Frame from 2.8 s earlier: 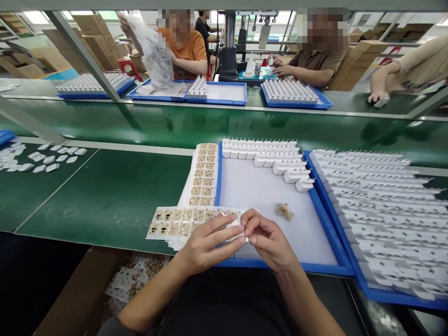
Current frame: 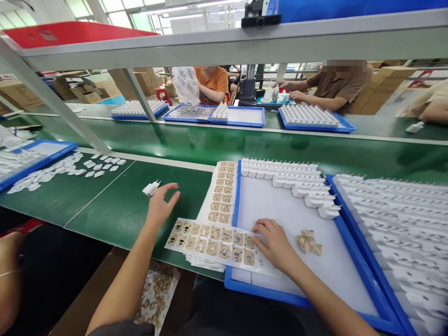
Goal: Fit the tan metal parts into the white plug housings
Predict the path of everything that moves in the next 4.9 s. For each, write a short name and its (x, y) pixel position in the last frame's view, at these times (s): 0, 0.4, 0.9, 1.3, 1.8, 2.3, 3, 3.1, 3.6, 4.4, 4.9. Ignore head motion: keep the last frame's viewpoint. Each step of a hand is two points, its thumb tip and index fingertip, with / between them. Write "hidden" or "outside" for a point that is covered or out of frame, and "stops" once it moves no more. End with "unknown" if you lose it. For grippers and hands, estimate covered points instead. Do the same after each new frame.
white plug housing: hidden hidden hidden hidden hidden hidden (262, 235) (262, 241) (258, 251) (255, 254) (255, 255)
sheet of tan parts: (221, 245) (230, 241) (229, 248) (237, 251) (243, 248) (226, 236) stops
tan square part: (250, 242) (250, 242) (255, 238) (259, 235) (265, 231) (278, 230) (276, 261) (275, 269) (270, 260) (262, 255) (259, 256)
left hand: (179, 192)/(177, 186) (248, 231)/(254, 220) (259, 238)/(258, 221) (260, 247)/(261, 224) (251, 233)/(254, 223) (303, 198)/(308, 188) (257, 235)/(254, 219) (255, 240)/(257, 229) (262, 265)/(261, 238) stops
right hand: (256, 236)/(253, 233) (260, 228)/(257, 228) (263, 234)/(256, 235) (266, 235)/(260, 236) (276, 231)/(274, 232) (288, 230)/(286, 232) (285, 251)/(280, 251) (283, 255)/(279, 257) (277, 252)/(275, 252) (270, 247)/(268, 247) (266, 249)/(267, 249)

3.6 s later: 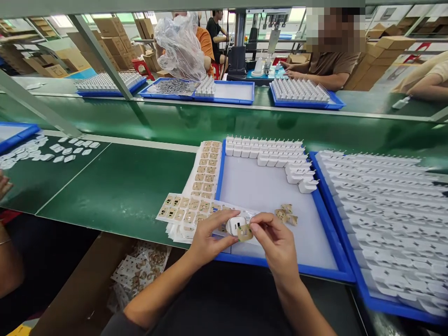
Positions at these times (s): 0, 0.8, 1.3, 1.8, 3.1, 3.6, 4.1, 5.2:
white plug housing: (235, 225) (230, 227) (228, 228) (226, 225) (233, 231) (232, 231) (228, 220) (112, 169)
tan square part: (244, 231) (237, 228) (234, 229) (232, 226) (234, 235) (234, 235) (225, 267) hidden
left hand: (238, 237)/(239, 213) (236, 238)/(238, 214) (236, 237)/(237, 215) (232, 235)/(232, 213) (237, 239)/(236, 225) (237, 244)/(234, 223) (230, 229)/(227, 210) (136, 165)/(124, 166)
right hand: (251, 224)/(249, 224) (245, 220)/(243, 220) (241, 222)/(242, 222) (228, 234)/(234, 214) (238, 225)/(236, 226) (241, 223)/(236, 221) (237, 255)/(232, 260) (241, 215)/(231, 206)

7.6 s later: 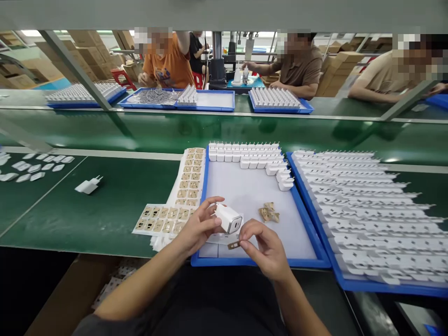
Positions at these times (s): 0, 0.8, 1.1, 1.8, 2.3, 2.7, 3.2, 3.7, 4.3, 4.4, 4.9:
white plug housing: (228, 218) (213, 227) (212, 227) (209, 228) (209, 228) (208, 223) (210, 225) (211, 227) stops
tan square part: (234, 245) (228, 236) (226, 233) (223, 231) (221, 233) (221, 227) (224, 231) (221, 236) stops
left hand: (221, 220)/(222, 200) (220, 238)/(220, 219) (221, 239)/(221, 220) (222, 240)/(221, 221) (221, 239)/(220, 222) (217, 234)/(215, 220) (219, 235)/(216, 227) (221, 238)/(217, 230) (222, 240)/(219, 233) stops
right hand: (242, 241)/(243, 242) (234, 228)/(234, 230) (231, 224)/(232, 226) (229, 225)/(231, 226) (226, 224)/(228, 227) (213, 234)/(219, 215) (214, 233)/(218, 219) (225, 226)/(220, 223) (225, 226)/(220, 225) (226, 226)/(220, 227) (227, 222)/(220, 224)

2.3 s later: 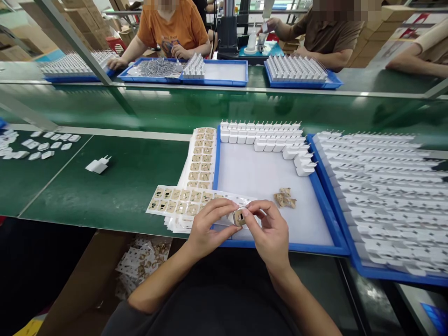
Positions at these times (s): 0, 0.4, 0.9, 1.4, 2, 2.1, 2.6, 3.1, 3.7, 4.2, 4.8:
white plug housing: (236, 217) (236, 211) (238, 213) (239, 217) (240, 218) (240, 219) (240, 219) (239, 215) (235, 208) (147, 161) (109, 160)
tan square part: (239, 217) (239, 212) (242, 216) (240, 222) (241, 224) (241, 225) (242, 226) (240, 222) (237, 222) (291, 183) (295, 181)
left hand: (240, 224)/(240, 207) (236, 219)/(234, 206) (237, 220)/(236, 212) (240, 224)/(238, 216) (241, 225)/(240, 219) (240, 227)/(240, 220) (239, 228)/(237, 220) (240, 227)/(237, 216) (233, 215)/(229, 204) (152, 168)/(139, 159) (131, 158)/(122, 151)
right hand: (245, 210)/(248, 213) (232, 219)/(238, 200) (233, 219)/(238, 205) (245, 212)/(240, 208) (245, 212)/(241, 211) (246, 212)/(241, 213) (247, 208)/(239, 210) (242, 217)/(243, 211) (244, 230)/(241, 233) (289, 191)/(287, 185) (233, 198)/(224, 190)

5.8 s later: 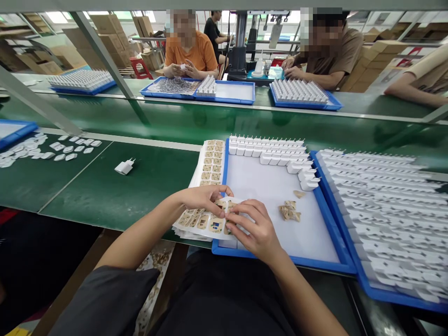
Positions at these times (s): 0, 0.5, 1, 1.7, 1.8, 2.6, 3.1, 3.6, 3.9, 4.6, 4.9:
white plug housing: hidden hidden hidden (264, 182) (256, 180) (237, 171) stops
sheet of tan parts: (211, 218) (227, 209) (213, 197) stops
tan square part: (230, 227) (257, 221) (263, 228) (264, 226) (264, 226) (245, 241) (247, 224) (246, 224) (245, 224) (242, 224) (241, 225)
left hand: (227, 218)/(231, 202) (227, 208)/(227, 196) (310, 183)/(327, 189) (254, 176)/(258, 178) (245, 174)/(250, 177) (247, 231)/(241, 213) (242, 231)/(244, 211) stops
right hand: (232, 221)/(226, 219) (270, 220)/(268, 221) (276, 228)/(271, 230) (276, 226)/(274, 230) (274, 226)/(272, 229) (251, 240)/(251, 241) (255, 217)/(255, 219) (253, 216)/(253, 218) (253, 215)/(254, 218) (248, 217)/(251, 217) (251, 214)/(255, 209)

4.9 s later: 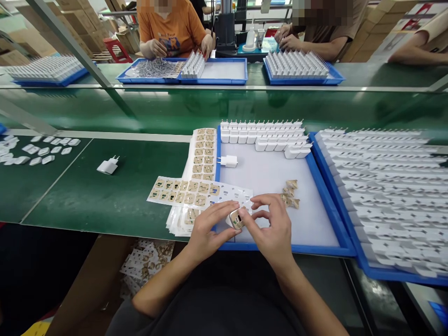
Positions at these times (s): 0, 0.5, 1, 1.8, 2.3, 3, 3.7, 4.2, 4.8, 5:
white plug housing: (234, 218) (235, 219) (238, 221) (240, 221) (240, 223) (237, 216) (242, 228) (243, 231) (244, 224) (244, 225)
tan square part: (237, 219) (236, 221) (241, 227) (241, 227) (241, 225) (238, 216) (244, 231) (245, 235) (246, 227) (246, 227)
left hand: (240, 227)/(241, 206) (239, 229)/(237, 208) (242, 227)/(244, 214) (242, 228)/(243, 215) (244, 229)/(243, 214) (239, 223)/(238, 207) (243, 232)/(246, 220) (246, 237)/(247, 222) (244, 230)/(246, 216) (244, 231)/(246, 216)
right hand: (246, 209)/(250, 203) (245, 215)/(238, 208) (245, 217)/(243, 217) (248, 217)/(249, 206) (246, 219)/(244, 212) (254, 225)/(250, 225) (254, 223)/(249, 220) (252, 227)/(247, 224) (253, 216)/(246, 210) (254, 218)/(249, 218)

